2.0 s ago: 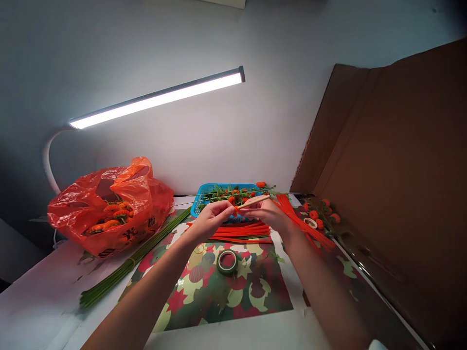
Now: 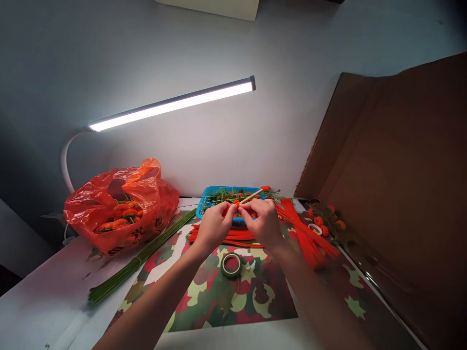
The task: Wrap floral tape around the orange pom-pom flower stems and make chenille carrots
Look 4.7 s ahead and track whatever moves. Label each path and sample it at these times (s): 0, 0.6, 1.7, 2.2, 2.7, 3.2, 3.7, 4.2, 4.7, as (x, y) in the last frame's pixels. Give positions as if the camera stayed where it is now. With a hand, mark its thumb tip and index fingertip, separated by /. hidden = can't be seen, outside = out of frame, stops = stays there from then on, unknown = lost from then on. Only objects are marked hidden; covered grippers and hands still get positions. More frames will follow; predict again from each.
orange chenille stem: (237, 204) (245, 225) (237, 213) (235, 205) (242, 216) (241, 233) (240, 226) (237, 211) (234, 201)
thin wooden stick: (247, 198) (257, 228) hidden (244, 199) (252, 218) (250, 237) (247, 223) (245, 209) (242, 195)
left hand: (236, 206)/(234, 218) (247, 225)/(235, 236) (237, 210)/(227, 224) (236, 201)/(234, 215) (242, 216)/(231, 229) (241, 232)/(224, 239) (241, 226)/(225, 236) (235, 209)/(228, 220) (232, 200)/(228, 213)
right hand: (240, 208)/(238, 212) (245, 229)/(246, 230) (241, 211)/(241, 217) (238, 211)/(236, 209) (243, 222)/(244, 223) (245, 233)/(243, 236) (245, 223)/(244, 232) (242, 210)/(241, 214) (240, 207)/(235, 207)

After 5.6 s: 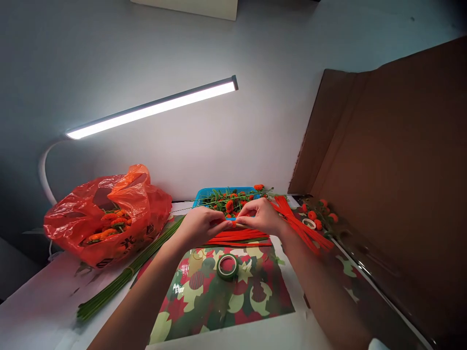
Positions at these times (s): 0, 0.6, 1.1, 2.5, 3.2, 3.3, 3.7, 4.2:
orange chenille stem: (232, 224) (229, 207) (226, 203) (226, 205) (233, 225) (234, 225) (233, 220) (232, 214)
thin wooden stick: (239, 226) (235, 206) (235, 199) (234, 201) (241, 227) (242, 227) (238, 222) (237, 215)
left hand: (230, 222)/(216, 232) (224, 207)/(212, 222) (222, 203)/(214, 218) (222, 205)/(211, 220) (231, 224)/(215, 233) (232, 225)/(212, 232) (229, 222)/(212, 230) (228, 214)/(208, 224)
right hand: (236, 219)/(237, 222) (233, 207)/(233, 212) (232, 207)/(230, 215) (233, 210)/(230, 214) (235, 225)/(238, 227) (236, 224)/(238, 226) (237, 216)/(239, 220) (236, 208)/(238, 214)

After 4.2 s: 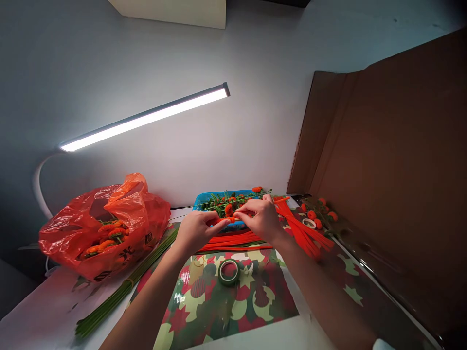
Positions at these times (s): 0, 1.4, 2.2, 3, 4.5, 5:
orange chenille stem: (231, 219) (232, 226) (227, 214) (222, 206) (227, 223) (222, 209)
thin wooden stick: (236, 219) (239, 228) (232, 213) (229, 203) (232, 223) (230, 208)
left hand: (227, 219)/(207, 229) (226, 226)/(207, 235) (222, 214)/(204, 229) (218, 208)/(201, 223) (221, 220)/(201, 230) (216, 209)/(199, 225)
right hand: (235, 212)/(237, 218) (234, 224)/(250, 227) (233, 212)/(234, 220) (228, 213)/(226, 219) (233, 217)/(241, 227) (230, 215)/(231, 227)

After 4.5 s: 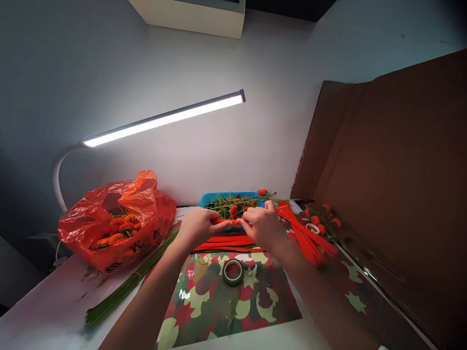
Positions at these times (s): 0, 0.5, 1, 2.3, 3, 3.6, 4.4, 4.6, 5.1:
orange chenille stem: (234, 223) (230, 209) (236, 226) (235, 217) (232, 205) (236, 224) (236, 219) (234, 214) (232, 206)
thin wooden stick: (239, 223) (237, 208) (244, 227) (241, 217) (240, 202) (245, 225) (243, 219) (241, 213) (241, 203)
left hand: (228, 219)/(208, 228) (224, 208)/(207, 223) (231, 225)/(210, 230) (228, 215)/(206, 227) (225, 207)/(206, 222) (228, 221)/(208, 229) (230, 216)/(210, 228) (227, 212)/(210, 226) (225, 207)/(208, 222)
right hand: (240, 217)/(248, 227) (238, 215)/(238, 227) (240, 228)/(240, 234) (242, 216)/(243, 223) (240, 212)/(236, 213) (243, 223)/(243, 224) (242, 215)/(242, 219) (241, 214)/(240, 219) (241, 209)/(238, 210)

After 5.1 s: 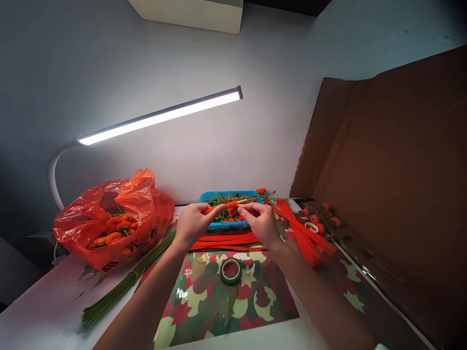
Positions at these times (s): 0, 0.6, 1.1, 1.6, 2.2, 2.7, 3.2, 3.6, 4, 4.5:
orange chenille stem: (230, 205) (234, 222) (234, 226) (233, 217) (228, 205) (231, 217) (233, 224) (235, 219) (234, 209) (236, 209)
thin wooden stick: (239, 202) (244, 224) (244, 228) (241, 218) (239, 203) (243, 217) (243, 225) (245, 219) (244, 205) (248, 204)
left hand: (223, 206)/(205, 222) (225, 220)/(205, 227) (229, 221)/(208, 231) (227, 215)/(207, 228) (218, 206)/(201, 221) (222, 216)/(200, 224) (225, 220)/(204, 228) (226, 216)/(207, 228) (227, 209)/(209, 224) (228, 210)/(211, 223)
right hand: (238, 208)/(236, 210) (242, 225)/(244, 227) (242, 225)/(240, 227) (243, 212)/(241, 217) (239, 210)/(236, 214) (241, 219)/(243, 221) (242, 222)/(243, 223) (243, 211)/(244, 216) (245, 205)/(244, 211) (247, 209)/(247, 214)

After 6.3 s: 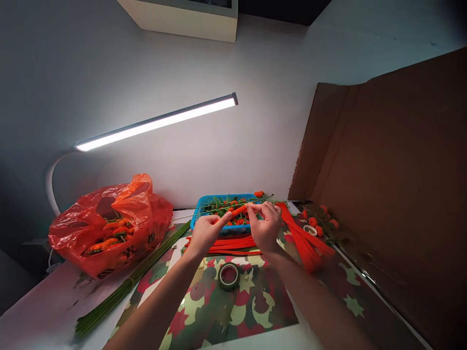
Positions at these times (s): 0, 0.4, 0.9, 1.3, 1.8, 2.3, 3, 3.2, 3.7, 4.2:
orange chenille stem: (238, 211) (242, 211) (247, 215) (255, 223) (245, 218) (253, 207) (237, 204) (236, 205) (236, 208) (236, 214)
left hand: (232, 213)/(213, 229) (237, 213)/(222, 233) (241, 217)/(225, 235) (248, 227)/(233, 246) (239, 215)/(242, 235) (239, 223)/(235, 216) (215, 206)/(210, 201) (215, 206)/(210, 202) (218, 208)/(215, 205) (225, 213)/(221, 209)
right hand: (249, 204)/(247, 210) (250, 200)/(254, 204) (258, 207)/(258, 207) (267, 216)/(266, 218) (255, 199)/(255, 200) (271, 187)/(271, 197) (261, 206)/(259, 202) (259, 210)/(256, 205) (253, 213)/(251, 209) (247, 219)/(243, 216)

